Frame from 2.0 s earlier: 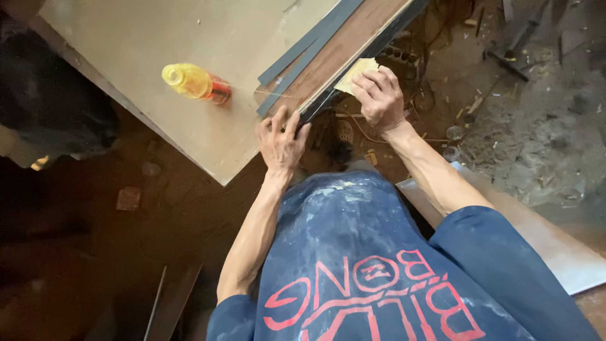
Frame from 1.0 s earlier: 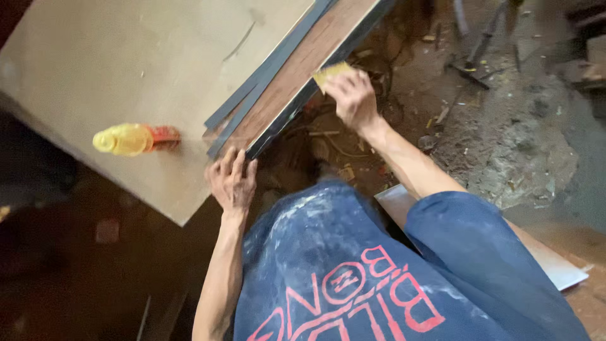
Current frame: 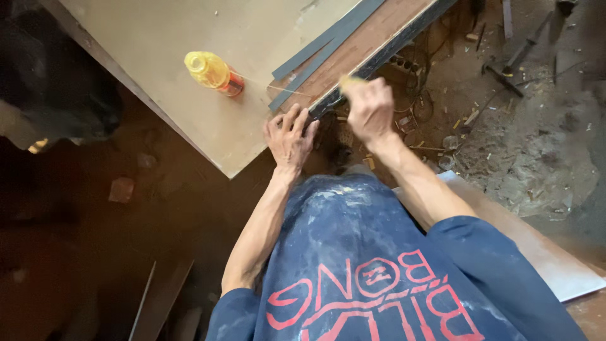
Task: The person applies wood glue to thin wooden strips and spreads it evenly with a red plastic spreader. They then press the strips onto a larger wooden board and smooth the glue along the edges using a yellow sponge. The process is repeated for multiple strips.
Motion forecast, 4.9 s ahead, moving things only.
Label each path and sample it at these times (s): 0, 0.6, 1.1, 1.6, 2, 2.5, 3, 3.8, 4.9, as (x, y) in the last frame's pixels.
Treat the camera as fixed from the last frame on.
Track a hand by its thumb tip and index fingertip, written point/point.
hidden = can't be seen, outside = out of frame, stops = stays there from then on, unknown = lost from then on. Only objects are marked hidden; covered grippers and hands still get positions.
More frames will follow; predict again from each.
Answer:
red and yellow plastic glue spreader: (349, 84) (331, 99) (320, 101) (374, 70) (402, 44) (385, 67) (445, 25) (321, 108) outside
long thin blue-gray strip: (379, 59) (381, 50) (372, 49) (373, 54) (377, 57) (385, 48) (399, 41) (388, 49) (425, 27)
left hand: (315, 123)/(304, 110) (315, 122)/(305, 107) (306, 115)/(295, 101) (313, 117)/(305, 107) (302, 128)/(294, 117) (294, 135)/(286, 124) (294, 135)/(287, 124) (302, 130)/(295, 118) (308, 136)/(300, 125)
right hand: (348, 88)/(341, 89) (338, 104)/(327, 100) (321, 115)/(318, 109) (371, 81)/(369, 81) (407, 63)/(402, 63) (385, 80)/(379, 77) (450, 27)/(441, 27) (325, 119)/(321, 111) outside

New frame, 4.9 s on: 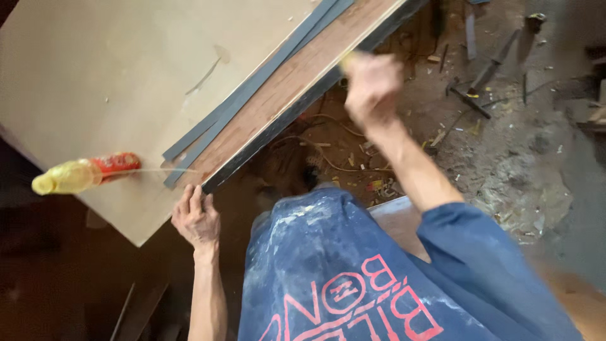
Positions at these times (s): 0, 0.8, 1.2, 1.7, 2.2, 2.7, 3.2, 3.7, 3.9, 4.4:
red and yellow plastic glue spreader: (349, 63) (300, 100) (278, 117) (279, 137) (300, 106) outside outside outside outside outside
long thin blue-gray strip: (316, 91) (333, 69) (302, 78) (263, 125) (278, 50) outside outside outside outside outside
left hand: (209, 198)/(198, 188) (207, 193)/(195, 183) (193, 193)/(179, 185) (148, 232)/(127, 221) (95, 125)/(69, 107) outside outside outside outside outside
right hand: (367, 56)/(361, 76) (370, 68)/(362, 92) (296, 120)/(295, 118) (290, 127)/(279, 116) (314, 98)/(303, 82) outside outside outside outside outside

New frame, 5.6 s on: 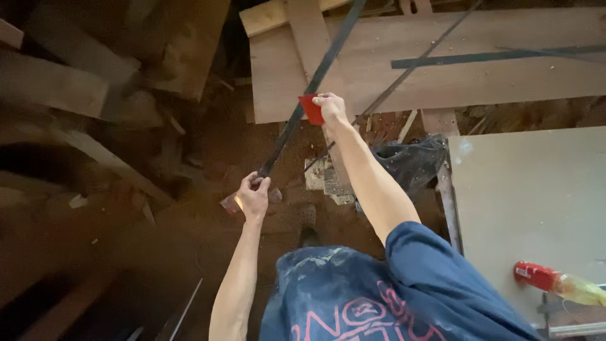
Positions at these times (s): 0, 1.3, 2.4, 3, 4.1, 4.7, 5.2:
red and yellow plastic glue spreader: (312, 109) (352, 205) (570, 302) (593, 266) outside outside outside
long thin blue-gray strip: (315, 83) (301, 111) (301, 111) hidden hidden hidden hidden
left hand: (267, 178)/(256, 173) (263, 254)/(264, 253) (526, 277)/(516, 261) (547, 294)/(550, 291) (545, 301)/(551, 303) (527, 297)/(541, 284) (499, 292)/(496, 286)
right hand: (315, 98)/(314, 98) (364, 199)/(362, 197) (580, 314)/(578, 312) outside outside outside outside

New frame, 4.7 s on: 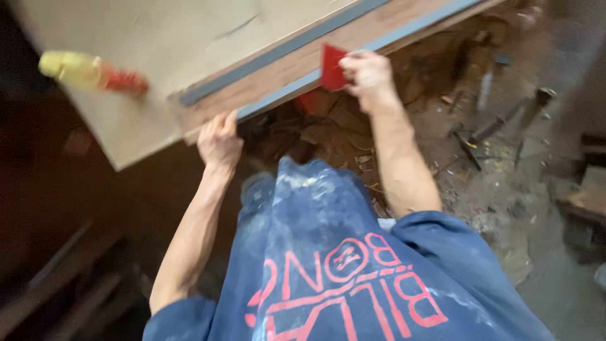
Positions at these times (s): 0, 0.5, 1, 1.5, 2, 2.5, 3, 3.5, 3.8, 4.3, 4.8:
red and yellow plastic glue spreader: (333, 67) (293, 92) (163, 121) (121, 116) (154, 129) (169, 129) (174, 134) (174, 135) (174, 136) (177, 136) (178, 116)
yellow glue bottle with red label: (95, 74) (95, 74) (95, 74) (95, 74) (117, 121) (85, 112) (87, 116) (81, 116) (81, 116) (78, 119) (126, 112)
long thin blue-gray strip: (365, 51) outside stops
left hand: (232, 134)/(235, 113) (101, 164)/(74, 163) outside (127, 153)/(78, 132) (122, 130)/(105, 115) (104, 122)/(106, 110) (109, 121)/(110, 110) (108, 122)/(109, 109) (111, 120)/(111, 108) (112, 127)/(107, 110) (144, 116)/(123, 87)
right hand: (342, 60)/(343, 56) (304, 85)/(306, 82) (173, 119)/(174, 108) (118, 112)/(126, 97) (157, 126)/(162, 115) (175, 128)/(178, 122) (181, 133)/(183, 126) (181, 134)/(184, 128) (182, 135)/(184, 129) (184, 135)/(187, 129) (190, 120)/(189, 112)

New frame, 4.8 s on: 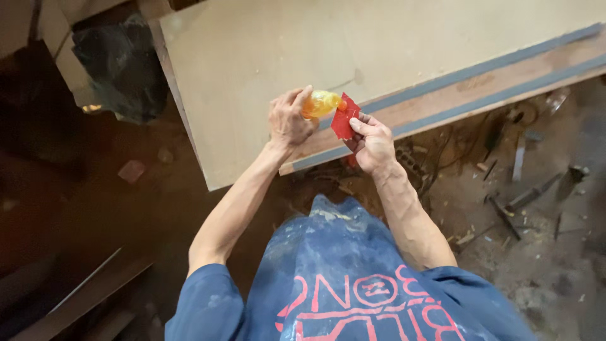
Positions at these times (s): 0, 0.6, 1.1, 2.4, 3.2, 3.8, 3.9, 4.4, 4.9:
red and yellow plastic glue spreader: (345, 117) (397, 28) hidden hidden outside outside outside outside outside
yellow glue bottle with red label: (312, 105) (314, 79) (295, 104) stops
long thin blue-gray strip: (456, 112) (456, 112) (456, 112) (456, 112) (454, 130) (456, 128) (458, 128) stops
left hand: (311, 114)/(310, 87) (330, 94)/(304, 64) (283, 74)/(286, 64) (470, 149)/(472, 135) (505, 143)/(514, 116) (495, 138)/(510, 117) (492, 135)/(510, 116) (498, 128)/(513, 114) (499, 128)/(515, 113)
right hand: (356, 120)/(354, 115) (416, 36)/(407, 24) (522, 61)/(504, 69) unknown

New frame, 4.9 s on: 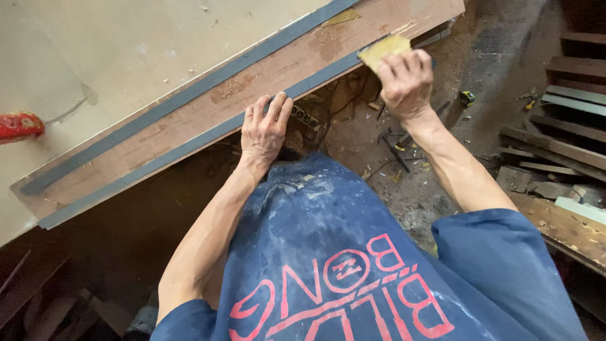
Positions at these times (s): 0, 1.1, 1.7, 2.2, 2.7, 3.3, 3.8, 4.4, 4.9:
red and yellow plastic glue spreader: (383, 52) (319, 95) (410, 45) (415, 41) (340, 69) (317, 97) (362, 60) (326, 82) (307, 106)
long thin blue-gray strip: (232, 124) (234, 127) (233, 129) (235, 127) (235, 128) (238, 133) (242, 131) (262, 119) (250, 127)
left hand: (280, 116)/(287, 99) (278, 120)/(288, 102) (277, 119)/(290, 102) (276, 118)/(290, 102) (277, 120)/(289, 101) (277, 127)/(287, 109) (273, 123)/(278, 117) (256, 134)/(265, 117) (254, 137)/(260, 118)
right hand: (390, 61)/(389, 64) (324, 103)/(325, 102) (417, 53)/(410, 56) (428, 52)/(423, 46) (351, 77)/(347, 73) (323, 106)/(319, 103) (366, 71)/(364, 72) (338, 90)/(330, 84) (313, 109)/(310, 111)

